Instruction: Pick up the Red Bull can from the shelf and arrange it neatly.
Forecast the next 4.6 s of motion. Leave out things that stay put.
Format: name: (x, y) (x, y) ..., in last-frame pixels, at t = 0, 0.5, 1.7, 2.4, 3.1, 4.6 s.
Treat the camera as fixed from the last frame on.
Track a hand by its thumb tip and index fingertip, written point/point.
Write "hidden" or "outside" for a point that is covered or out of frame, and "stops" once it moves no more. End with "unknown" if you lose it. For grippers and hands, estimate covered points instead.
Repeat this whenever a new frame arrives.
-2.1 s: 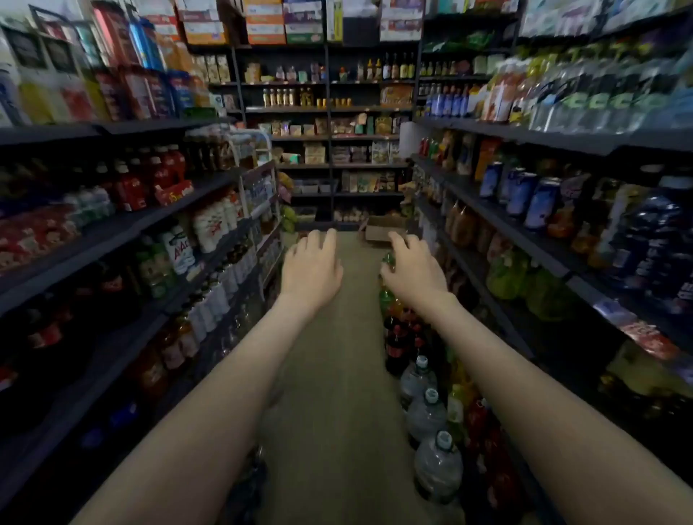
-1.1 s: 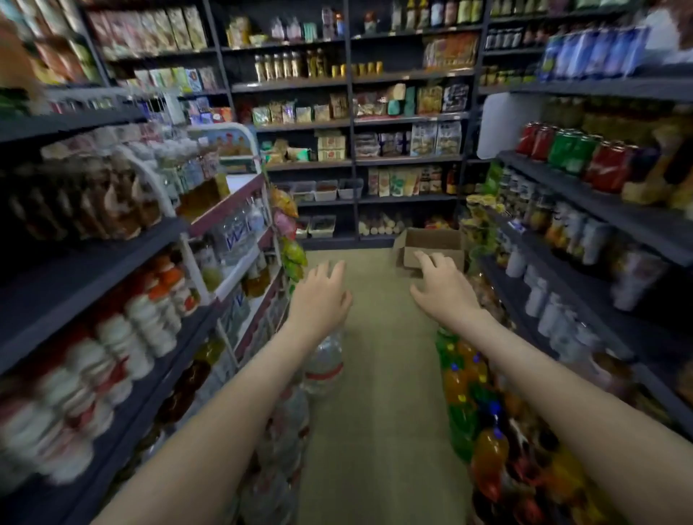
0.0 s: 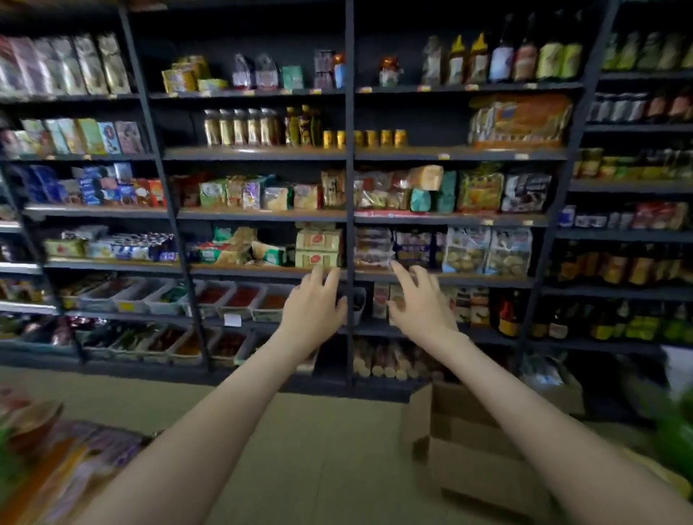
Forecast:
left hand: (343, 290)/(334, 262) (293, 207)/(285, 189) (225, 157)/(219, 146) (306, 154)/(304, 141) (353, 153)/(353, 141) (388, 144)/(385, 137)
right hand: (389, 288)/(394, 249) (328, 205)/(330, 181) (236, 155)/(236, 138) (311, 152)/(311, 135) (359, 159)/(361, 144) (396, 141)/(406, 129)

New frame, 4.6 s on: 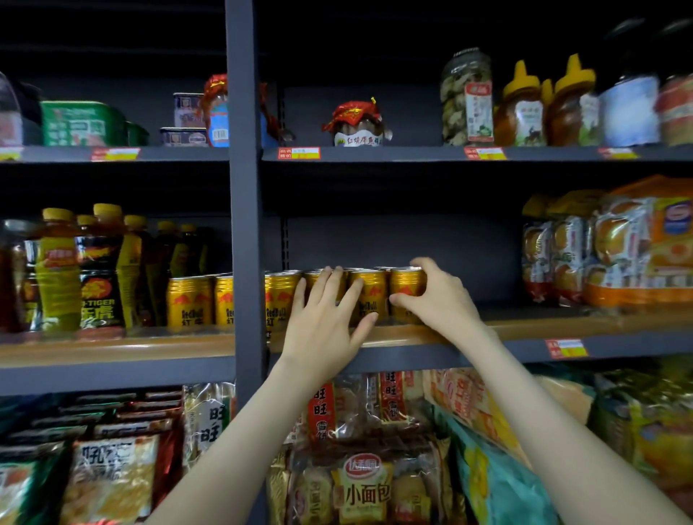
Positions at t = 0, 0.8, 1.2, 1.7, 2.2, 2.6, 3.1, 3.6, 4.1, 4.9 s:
gold Red Bull can: (407, 294) (374, 455) outside outside outside (374, 487) (380, 476) (420, 347) (454, 270) (436, 289)
left hand: (371, 310)/(355, 282) (383, 518)/(356, 426) outside outside (358, 523)/(351, 498) (352, 485)/(370, 486) (361, 510)/(370, 467) (420, 385)/(406, 317) (410, 284)/(415, 238) (407, 296)/(406, 282)
right hand: (391, 295)/(410, 259) (351, 520)/(371, 408) outside/(315, 507) outside/(344, 519) outside/(360, 491) (394, 522)/(397, 447) (384, 452)/(376, 419) (420, 374)/(415, 300) (453, 275)/(452, 242) (437, 278)/(418, 263)

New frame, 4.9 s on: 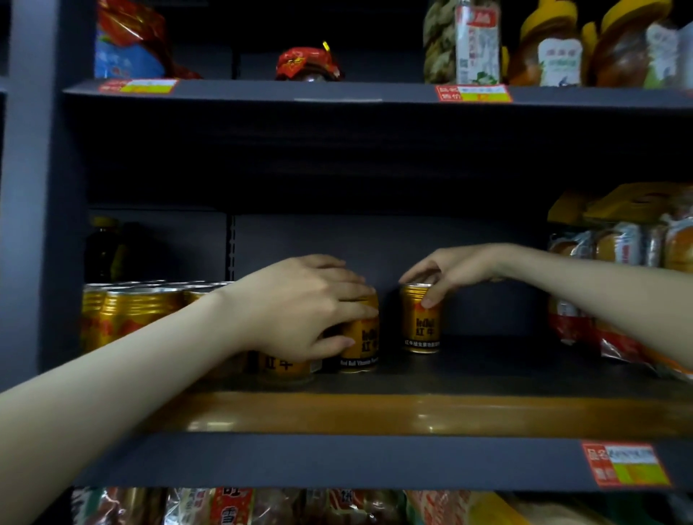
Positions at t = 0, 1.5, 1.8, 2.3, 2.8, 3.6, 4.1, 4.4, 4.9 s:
gold Red Bull can: (360, 336) (356, 321) (365, 265) outside hidden hidden hidden hidden outside
left hand: (351, 335)/(362, 310) (307, 335)/(307, 305) (331, 351)/(307, 274) outside unknown
right hand: (420, 303)/(399, 280) (346, 331)/(356, 281) (357, 309)/(376, 194) outside unknown

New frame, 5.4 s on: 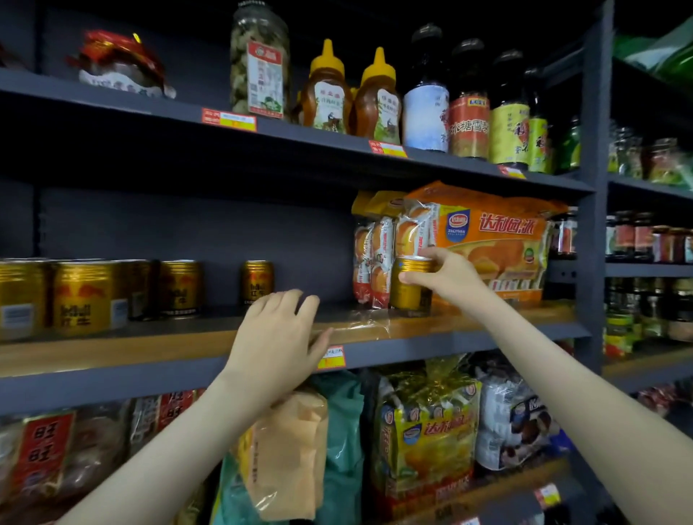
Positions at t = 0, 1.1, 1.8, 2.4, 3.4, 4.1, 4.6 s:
gold Red Bull can: (413, 285) (343, 296) stops
gold Red Bull can: (89, 297) (72, 293) outside outside outside outside (48, 302)
left hand: (325, 331)/(304, 316) (0, 326)/outside outside outside outside outside (128, 353)/(67, 259)
right hand: (400, 275)/(419, 250) (48, 304)/(105, 231) outside outside outside outside outside/(132, 254)

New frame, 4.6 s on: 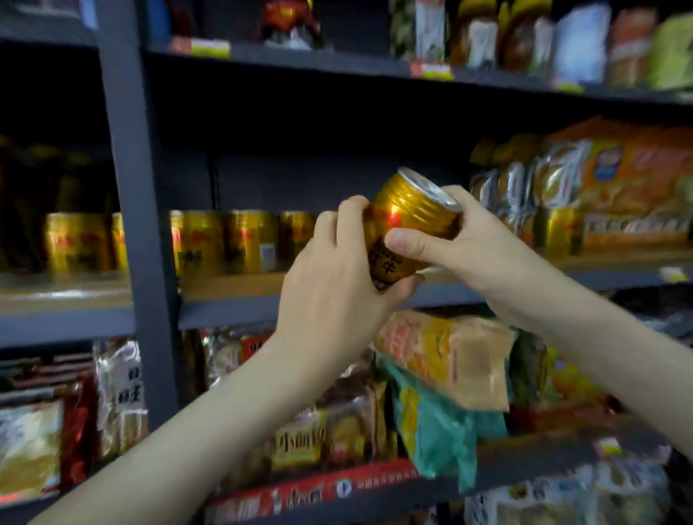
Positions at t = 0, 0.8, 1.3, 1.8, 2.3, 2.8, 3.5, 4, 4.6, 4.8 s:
gold Red Bull can: (407, 227) (402, 236) (403, 236) (390, 242) stops
gold Red Bull can: (336, 239) (336, 239) (336, 239) (336, 239) (341, 238) (337, 220) outside outside outside outside
left hand: (415, 272)/(365, 203) (334, 239)/(344, 201) (328, 237)/(336, 203) (286, 246)/(258, 224) (278, 264)/(258, 237) (290, 265)/(276, 236) outside/(305, 498) outside outside outside
right hand: (392, 236)/(407, 197) (399, 236)/(387, 218) (401, 234)/(378, 215) (317, 250)/(302, 200) (330, 245)/(339, 205) (337, 243)/(333, 188) outside/(296, 494) outside outside outside

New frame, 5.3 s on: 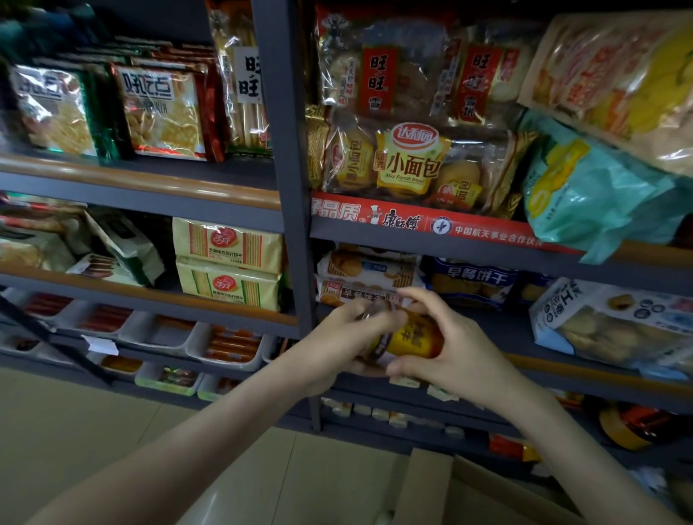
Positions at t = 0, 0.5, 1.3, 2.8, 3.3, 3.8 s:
gold Red Bull can: (403, 336) (466, 260) outside outside stops
left hand: (411, 312)/(404, 306) (454, 257)/(452, 214) outside outside outside outside
right hand: (386, 372)/(392, 285) (490, 271)/(477, 210) unknown

